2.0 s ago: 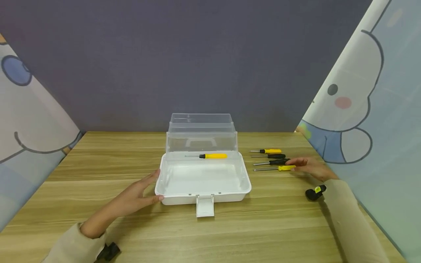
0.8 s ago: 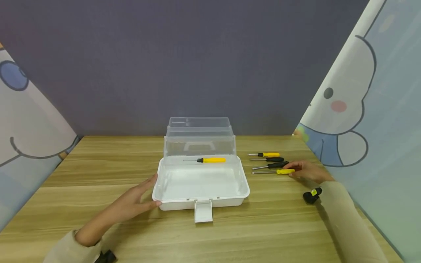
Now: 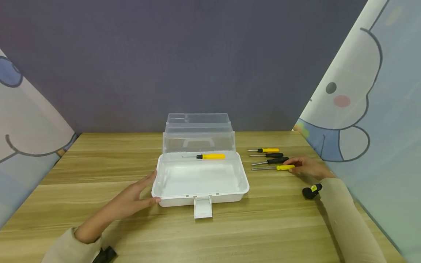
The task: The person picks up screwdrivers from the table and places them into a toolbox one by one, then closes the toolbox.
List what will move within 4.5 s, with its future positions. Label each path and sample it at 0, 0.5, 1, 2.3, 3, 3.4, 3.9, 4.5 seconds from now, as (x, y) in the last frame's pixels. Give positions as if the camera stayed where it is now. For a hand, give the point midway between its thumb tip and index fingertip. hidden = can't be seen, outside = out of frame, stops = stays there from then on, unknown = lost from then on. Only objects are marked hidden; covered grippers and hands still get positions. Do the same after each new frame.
all-yellow-handled screwdriver: (278, 168) (279, 168) (279, 168) (280, 169) (281, 168) (280, 165) (281, 162) (281, 158)
right hand: (291, 170) (290, 170) (290, 171) (291, 172) (291, 170) (291, 167) (292, 164) (293, 160)

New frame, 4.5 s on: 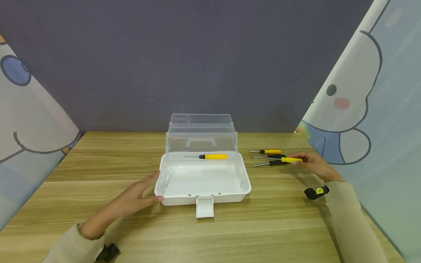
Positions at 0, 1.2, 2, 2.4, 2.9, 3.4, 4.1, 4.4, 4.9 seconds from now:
all-yellow-handled screwdriver: (283, 159) (273, 152) (265, 152) (261, 152) (255, 151) (249, 148) (240, 145) (237, 146) (231, 147)
right hand: (295, 161) (283, 154) (275, 154) (271, 154) (263, 153) (258, 150) (249, 148) (247, 148) (239, 148)

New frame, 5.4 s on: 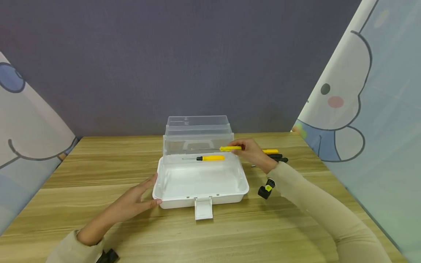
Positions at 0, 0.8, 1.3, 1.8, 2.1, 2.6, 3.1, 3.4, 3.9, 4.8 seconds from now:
all-yellow-handled screwdriver: (222, 149) (215, 149) (212, 150) (210, 150) (210, 151) (209, 153) stops
right hand: (230, 149) (223, 149) (219, 150) (218, 150) (217, 152) (217, 153) (217, 154) (217, 152) (223, 149) (239, 151)

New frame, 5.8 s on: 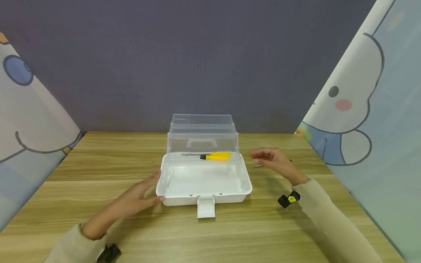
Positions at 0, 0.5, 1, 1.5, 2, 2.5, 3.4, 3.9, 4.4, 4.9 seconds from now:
right hand: (254, 159) (264, 159) (271, 160) (275, 161) (279, 162) (281, 161) (287, 159) stops

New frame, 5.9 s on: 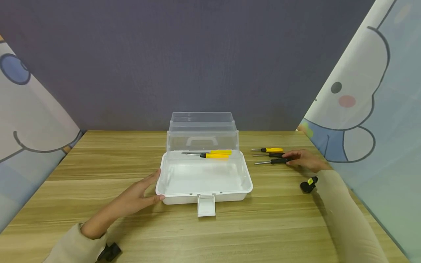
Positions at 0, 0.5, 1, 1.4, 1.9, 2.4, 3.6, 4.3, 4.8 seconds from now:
large black-handled screwdriver: (274, 161) (274, 162) (274, 161) (274, 161) (276, 160) (279, 158) (271, 141) (264, 138) (257, 140)
right hand: (288, 162) (287, 162) (286, 163) (287, 163) (289, 162) (293, 158) (286, 142) (278, 139) (272, 140)

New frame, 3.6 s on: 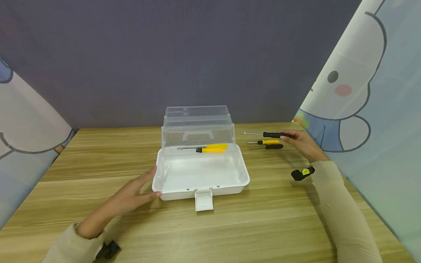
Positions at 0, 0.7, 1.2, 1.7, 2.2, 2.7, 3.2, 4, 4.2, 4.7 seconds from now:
large black-handled screwdriver: (267, 134) (260, 131) (253, 133) (247, 134) (240, 135) (234, 134) (231, 133) (226, 135) (224, 134) (218, 137)
right hand: (282, 134) (275, 131) (268, 133) (262, 134) (255, 135) (249, 134) (246, 133) (241, 135) (239, 134) (232, 137)

